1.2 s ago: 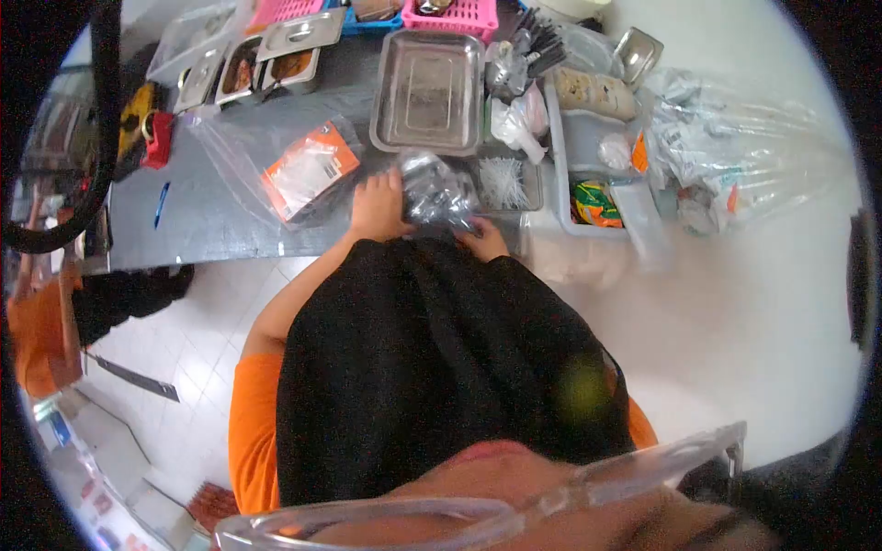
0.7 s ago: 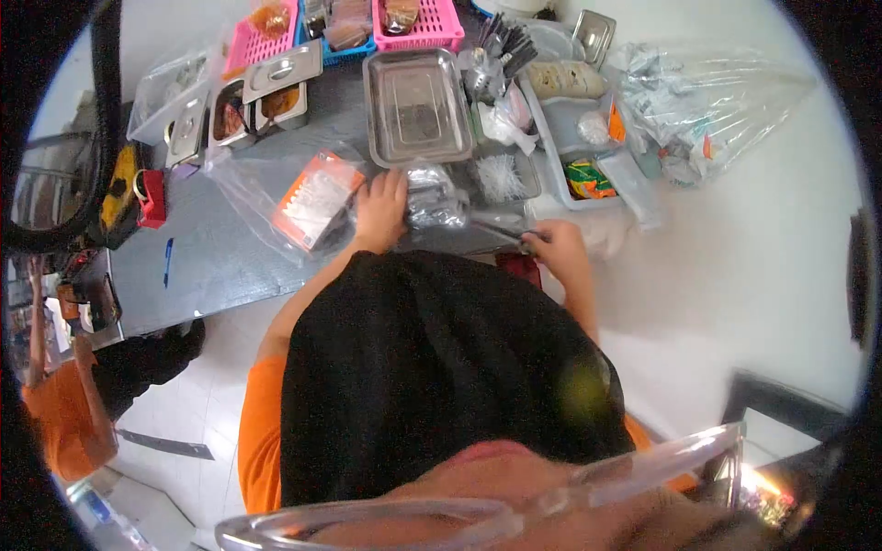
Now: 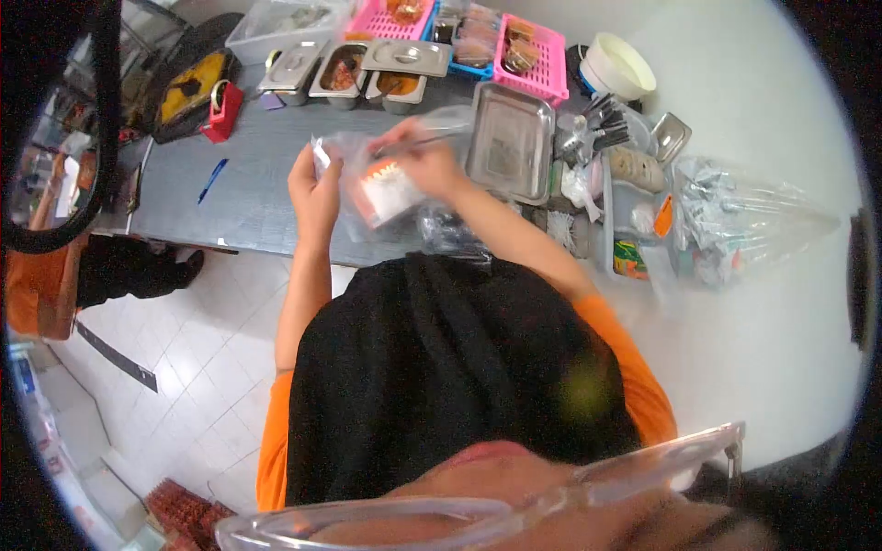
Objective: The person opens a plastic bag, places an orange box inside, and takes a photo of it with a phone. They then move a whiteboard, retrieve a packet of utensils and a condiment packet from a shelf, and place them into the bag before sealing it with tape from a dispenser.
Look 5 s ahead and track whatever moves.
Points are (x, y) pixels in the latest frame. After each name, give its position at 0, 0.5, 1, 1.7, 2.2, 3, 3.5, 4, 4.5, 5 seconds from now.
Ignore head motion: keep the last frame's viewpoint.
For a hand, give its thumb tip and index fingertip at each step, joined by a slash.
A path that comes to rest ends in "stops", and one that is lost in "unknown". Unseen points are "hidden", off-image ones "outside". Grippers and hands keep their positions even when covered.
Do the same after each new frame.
clear plastic bag with orange box: (382, 187) (391, 183) (390, 182) (385, 177) (399, 189) (349, 212) (348, 214) (365, 214) stops
black plastic spoon: (413, 142) (392, 176) (388, 197) (384, 171) (369, 188) (349, 211) (353, 216) (377, 208) (376, 201) (376, 193)
left hand: (337, 158)/(333, 146) (285, 168)/(262, 129) (344, 146)/(337, 90) (369, 142)/(363, 142) (392, 140)/(386, 138) (357, 195)/(348, 189) (346, 197)/(346, 206) (352, 212)/(350, 210) (359, 200)/(360, 191) (345, 192)/(352, 193)
right hand: (399, 158)/(394, 145) (470, 136)/(461, 118) (363, 123)/(330, 120) (439, 166)/(434, 140) (452, 181)/(434, 205) (549, 227)/(552, 227) (572, 211)/(575, 212) (383, 162)/(384, 156) (377, 196)/(376, 192) (367, 219)/(354, 215)

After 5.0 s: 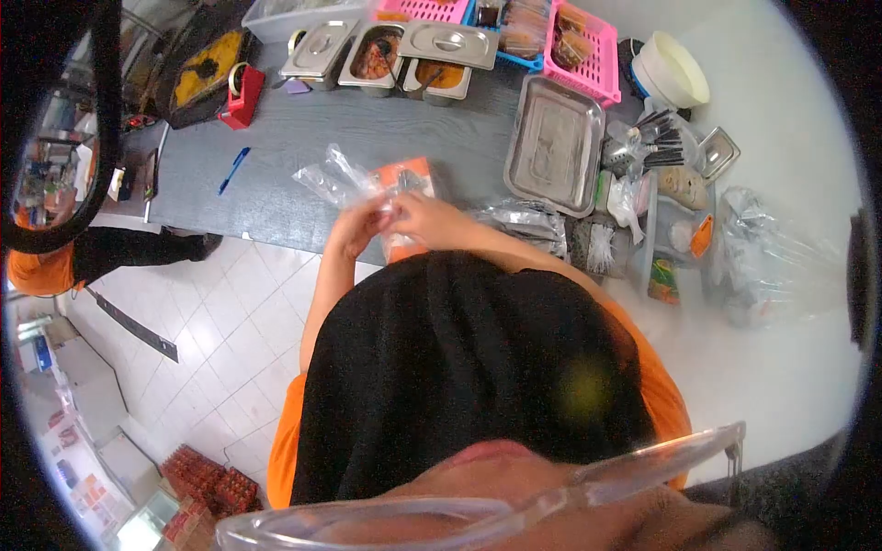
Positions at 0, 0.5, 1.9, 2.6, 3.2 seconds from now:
black plastic spoon: (411, 187) (410, 190) (427, 197) (427, 197) hidden
red tape dispenser: (241, 96) (241, 96) (241, 96) (251, 102) (321, 141)
left hand: (381, 198)/(387, 197) (375, 208)/(384, 199) (254, 131)/(238, 138) (269, 115)/(248, 124) (347, 178)/(327, 173)
right hand: (405, 232)/(391, 229) (404, 212)/(396, 197) (454, 196)/(450, 198) (442, 154)/(443, 153) (340, 162)/(339, 152)

